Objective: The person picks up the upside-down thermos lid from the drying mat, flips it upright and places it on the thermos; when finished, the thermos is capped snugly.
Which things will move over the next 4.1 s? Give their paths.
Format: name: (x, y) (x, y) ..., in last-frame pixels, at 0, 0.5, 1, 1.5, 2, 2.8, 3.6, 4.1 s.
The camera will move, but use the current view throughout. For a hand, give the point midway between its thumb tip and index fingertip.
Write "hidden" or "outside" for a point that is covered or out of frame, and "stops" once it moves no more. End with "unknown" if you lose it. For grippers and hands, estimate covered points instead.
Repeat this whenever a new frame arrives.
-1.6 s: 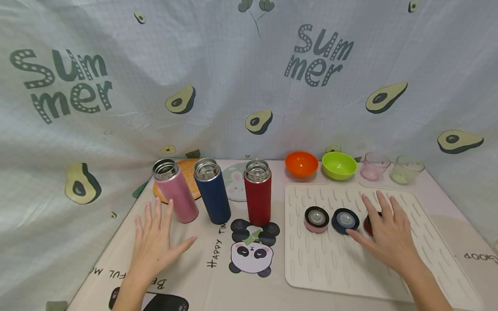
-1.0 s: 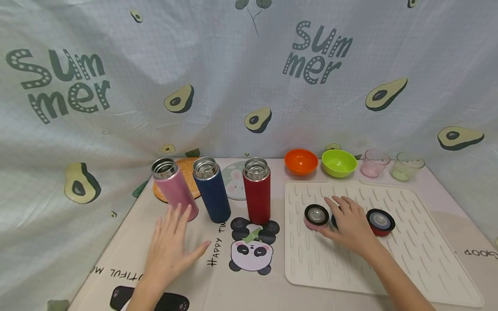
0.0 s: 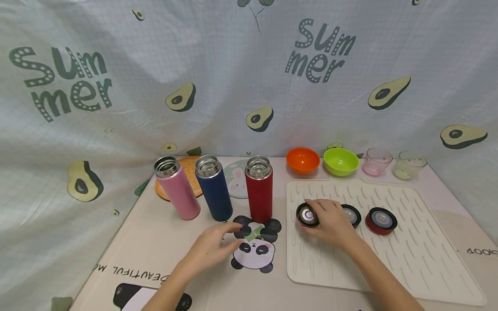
pink thermos lid: (308, 215) (286, 229) (279, 235) (269, 229) (274, 226) (271, 225) (234, 205) (205, 190)
left hand: (239, 234) (269, 224) (273, 232) (265, 225) (271, 230) (260, 229) (152, 178) (164, 178)
right hand: (300, 214) (277, 227) (268, 233) (271, 227) (274, 227) (263, 225) (228, 205) (197, 190)

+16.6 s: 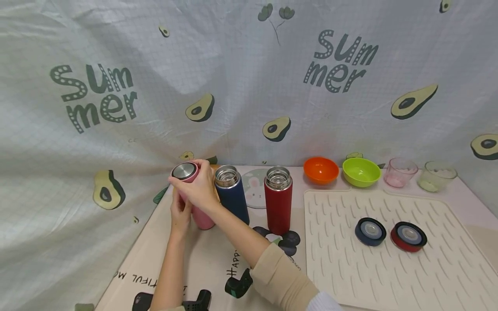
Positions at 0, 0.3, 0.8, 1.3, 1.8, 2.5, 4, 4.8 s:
left hand: (186, 187) (186, 187) (187, 187) (187, 187) (186, 187) (185, 187) (176, 204) (299, 253)
right hand: (179, 169) (179, 169) (179, 169) (179, 169) (178, 170) (177, 170) (269, 220) (359, 225)

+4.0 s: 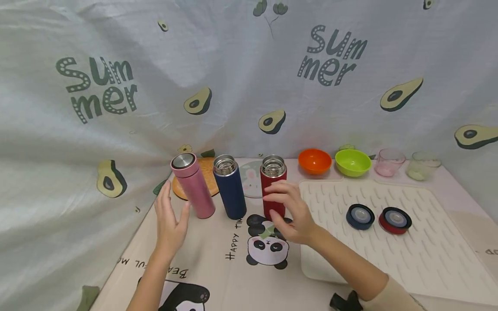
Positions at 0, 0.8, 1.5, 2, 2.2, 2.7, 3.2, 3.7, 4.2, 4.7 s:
navy blue thermos lid: (360, 216) (361, 215) (335, 222) (309, 226) (306, 223) (301, 214) (301, 225) (293, 202) (259, 179) (230, 164)
left hand: (176, 192) (293, 236) (302, 223) (299, 221) (294, 218) (291, 213) (293, 230) (259, 194) (224, 178) (223, 176)
right hand: (264, 204) (349, 212) (328, 221) (301, 224) (298, 222) (304, 220) (298, 225) (288, 203) (252, 181) (225, 163)

